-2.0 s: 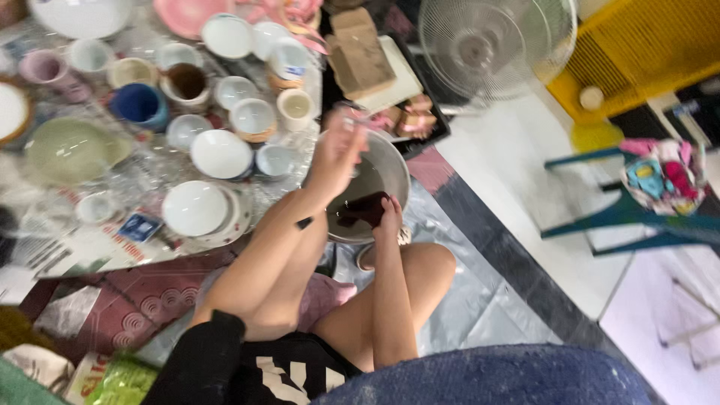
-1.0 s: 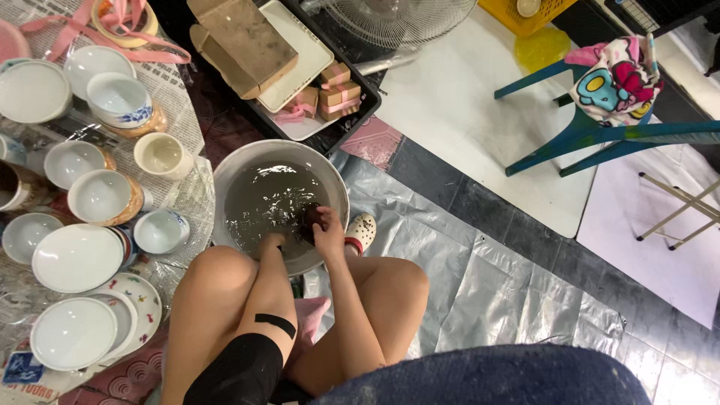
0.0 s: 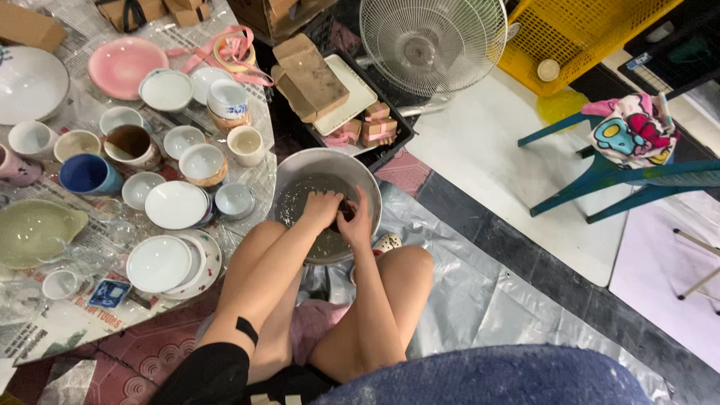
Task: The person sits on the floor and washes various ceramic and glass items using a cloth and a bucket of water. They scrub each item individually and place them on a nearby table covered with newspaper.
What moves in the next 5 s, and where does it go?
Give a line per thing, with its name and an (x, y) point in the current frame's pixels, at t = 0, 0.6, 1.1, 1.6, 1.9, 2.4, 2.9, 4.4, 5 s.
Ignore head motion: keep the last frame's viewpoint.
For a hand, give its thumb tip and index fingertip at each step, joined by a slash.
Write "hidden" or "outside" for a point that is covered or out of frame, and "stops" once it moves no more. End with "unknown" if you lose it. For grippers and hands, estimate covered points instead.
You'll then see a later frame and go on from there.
dark red cloth: (345, 213) (341, 224) (337, 224) (331, 233) (336, 230) (335, 235) (323, 250) (315, 247) (319, 241)
small clear glass: hidden hidden (340, 187) (338, 187) (344, 193) (345, 188) (325, 180) (54, 232) (93, 204)
left hand: (335, 208)/(339, 196) (341, 207)/(340, 200) (351, 190)/(342, 186) (351, 194)/(345, 200) (354, 204)/(346, 193) (355, 200)/(344, 192) (329, 184)/(318, 182) (50, 236)/(8, 236) (92, 223)/(69, 210)
right hand: (340, 213)/(360, 187) (350, 202)/(358, 196) (359, 200)/(348, 193) (355, 198)/(339, 197) (350, 201)/(336, 197) (351, 203)/(338, 201) (323, 243)/(340, 237) (315, 228)/(322, 225) (329, 224)/(337, 222)

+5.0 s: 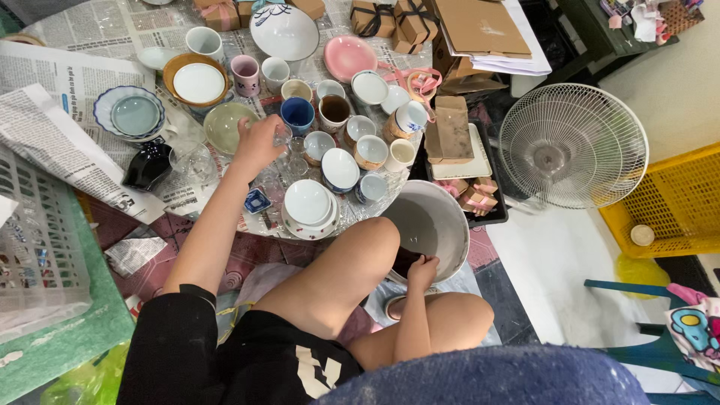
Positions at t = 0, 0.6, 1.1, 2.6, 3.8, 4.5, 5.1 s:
dark red cloth: (406, 261) (404, 260) (401, 262) (465, 263) (455, 251) (454, 256) (449, 256)
small clear glass: (280, 135) (272, 145) (279, 161) stops
small clear glass: hidden hidden (239, 174) hidden (455, 225) stops
left hand: (284, 148)/(280, 132) (268, 159)/(269, 131) (248, 162)/(247, 141) (412, 253)/(407, 240) (457, 233)/(458, 218) (443, 250)/(449, 237) (459, 235)/(452, 226)
right hand: (423, 252)/(430, 254) (420, 252)/(426, 255) (418, 253)/(423, 256) (468, 270)/(476, 270) (467, 247)/(469, 247) (456, 249)/(471, 234) (465, 246)/(464, 246)

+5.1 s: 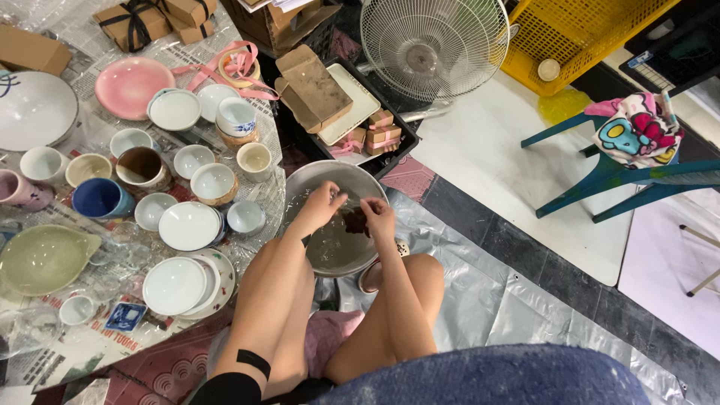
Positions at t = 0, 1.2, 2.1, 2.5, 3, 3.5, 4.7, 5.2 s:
dark red cloth: (356, 220) (338, 224) (343, 228) (350, 230) (345, 224) (346, 220) (339, 227) (331, 227)
small clear glass: (338, 196) (338, 193) (349, 205) (344, 203) (345, 199) (332, 192) outside (26, 279)
left hand: (346, 200)/(337, 194) (351, 197)/(343, 192) (354, 218)/(349, 198) (353, 203)/(342, 199) (357, 206)/(348, 196) (341, 200)/(333, 187) outside (62, 267)/(26, 260)
right hand: (363, 201)/(363, 201) (340, 213)/(347, 200) (364, 204)/(365, 204) (365, 204)/(369, 202) (369, 203)/(369, 203) (363, 203)/(368, 202) (349, 199)/(353, 197) (344, 198)/(350, 198)

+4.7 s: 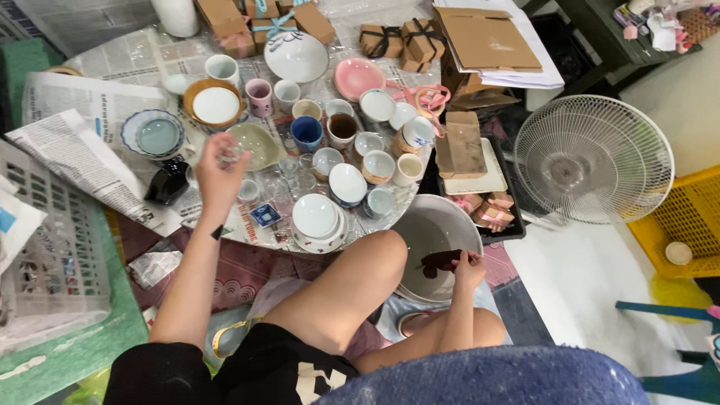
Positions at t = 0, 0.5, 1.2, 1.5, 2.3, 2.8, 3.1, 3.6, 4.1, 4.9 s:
dark red cloth: (440, 262) (434, 258) (435, 260) (435, 260) (432, 260) (431, 257) (434, 258) (440, 258) (465, 265) (482, 259)
small clear glass: (229, 153) (261, 160) (267, 173) (269, 176) (269, 176) (269, 176) hidden hidden hidden hidden
glossy black dish: (168, 181) (168, 181) (168, 181) (168, 181) (164, 185) (124, 159) (242, 160) (457, 220) (429, 247) (431, 258)
left hand: (251, 154)/(233, 136) (273, 166)/(262, 149) (273, 162)/(257, 156) (201, 152)/(193, 147) (160, 198)/(142, 187) (120, 183)/(96, 165) (234, 184)/(214, 163) (437, 222)/(440, 211) (422, 252)/(412, 237) (404, 267)/(400, 258)
right hand: (464, 245)/(467, 246) (461, 242)/(465, 245) (459, 243)/(465, 246) (459, 244)/(464, 246) (457, 242)/(462, 244) (459, 243)/(464, 246) (462, 246)/(466, 247) (468, 257)/(471, 258) (471, 258)/(478, 259) (457, 249)/(469, 243)

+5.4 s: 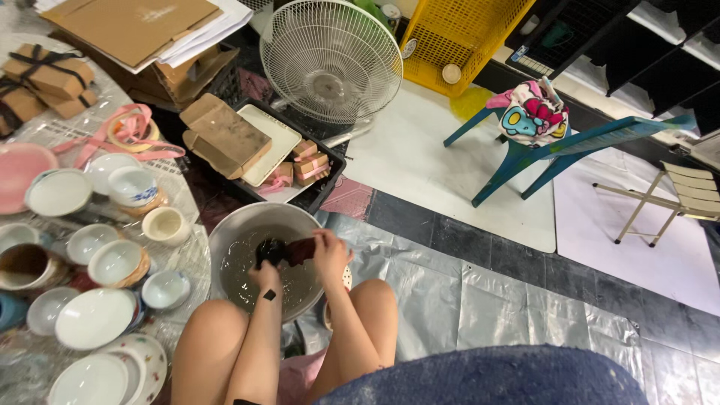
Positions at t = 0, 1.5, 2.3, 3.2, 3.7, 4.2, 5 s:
dark red cloth: (300, 250) (281, 246) (280, 242) (285, 242) (284, 246) (272, 262) (268, 256)
glossy black dish: (271, 252) (265, 231) (256, 227) (276, 225) (275, 226) (265, 239) (247, 235)
left hand: (264, 255)/(255, 254) (258, 225)/(259, 220) (268, 227)/(270, 239) (269, 237)/(258, 235) (267, 230)/(264, 220) (257, 225)/(240, 232) (253, 228)/(232, 225)
right hand: (317, 236)/(316, 233) (288, 232)/(293, 202) (288, 233)/(288, 213) (302, 234)/(303, 206) (298, 234)/(310, 207) (287, 253)/(288, 225) (277, 255)/(281, 217)

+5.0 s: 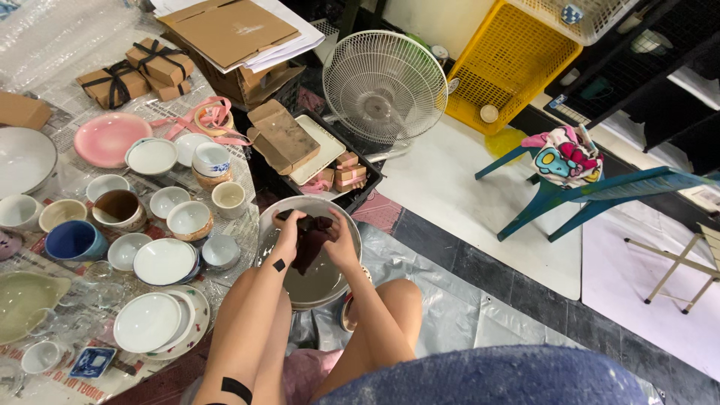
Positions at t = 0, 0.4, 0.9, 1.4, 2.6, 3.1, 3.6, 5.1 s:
dark red cloth: (312, 241) (306, 246) (320, 233) (318, 264) (333, 235) (329, 243) (314, 251) (313, 260)
glossy black dish: (295, 220) (301, 219) (295, 222) (321, 226) (330, 227) (318, 228) (318, 235) (321, 224)
left hand: (301, 215)/(280, 211) (302, 215)/(300, 203) (285, 211)/(281, 205) (331, 244)/(324, 204) (319, 227)/(317, 217) (320, 229)/(315, 216) (316, 246)/(313, 231) (314, 223)/(312, 233)
right hand: (320, 242)/(329, 208) (313, 240)/(312, 218) (335, 222)/(339, 199) (335, 218)/(322, 217) (342, 228)/(356, 203) (342, 234)/(344, 202) (326, 245)/(322, 209) (327, 232)/(339, 209)

